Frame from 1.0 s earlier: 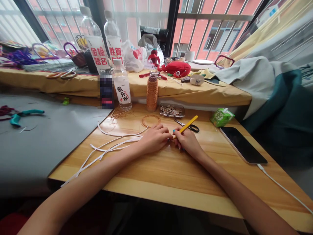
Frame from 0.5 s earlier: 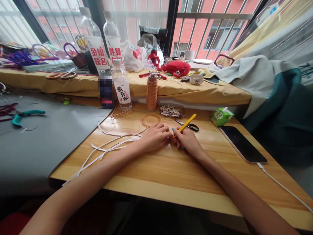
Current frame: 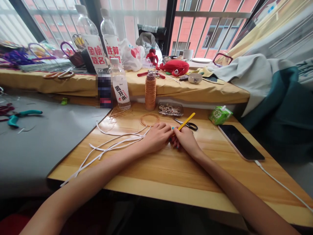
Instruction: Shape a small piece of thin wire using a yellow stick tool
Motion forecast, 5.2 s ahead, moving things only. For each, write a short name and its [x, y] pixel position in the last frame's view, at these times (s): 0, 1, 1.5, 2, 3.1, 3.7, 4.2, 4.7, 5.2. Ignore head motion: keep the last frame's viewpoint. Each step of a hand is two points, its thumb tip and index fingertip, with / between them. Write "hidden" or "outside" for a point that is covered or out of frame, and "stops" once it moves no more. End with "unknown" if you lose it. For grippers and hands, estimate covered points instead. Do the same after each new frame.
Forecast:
yellow stick tool: [185, 123] [191, 127] [191, 128] [191, 133] [190, 138] [186, 140] [187, 139] [184, 141] [183, 143]
small piece of thin wire: [170, 135] [168, 136] [168, 138] [164, 123] [168, 126] [168, 128] [167, 127] [167, 128] [166, 130]
left hand: [170, 137]/[171, 136] [166, 135]/[166, 131] [168, 135]/[168, 133] [162, 125]/[163, 125] [166, 129]/[168, 127] [166, 130]/[166, 130] [165, 129]/[165, 130] [164, 130]/[165, 134] [164, 130]/[165, 133]
right hand: [173, 129]/[173, 136] [175, 126]/[175, 129] [176, 124]/[176, 123] [174, 129]/[175, 127] [174, 129]/[175, 131] [172, 131]/[172, 133] [173, 130]/[173, 131] [171, 132]/[171, 134] [170, 134]/[170, 137]

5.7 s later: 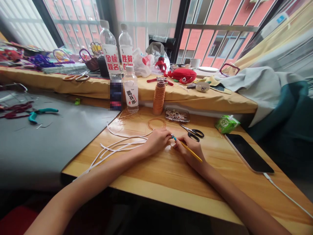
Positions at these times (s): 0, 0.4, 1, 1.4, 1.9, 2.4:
yellow stick tool: [190, 150] [200, 146] [192, 143] [196, 140] [192, 144] [187, 155]
small piece of thin wire: [173, 136] [173, 133] [174, 136] [176, 137] [175, 139] [176, 142]
left hand: [171, 136]/[171, 139] [171, 134]/[174, 132] [173, 137]/[173, 132] [174, 138]/[173, 137] [172, 139]/[172, 140] [173, 140]/[173, 141]
right hand: [177, 140]/[176, 143] [185, 133]/[180, 128] [179, 137]/[174, 136] [179, 137]/[176, 139] [178, 139]/[177, 142] [178, 144]/[176, 141]

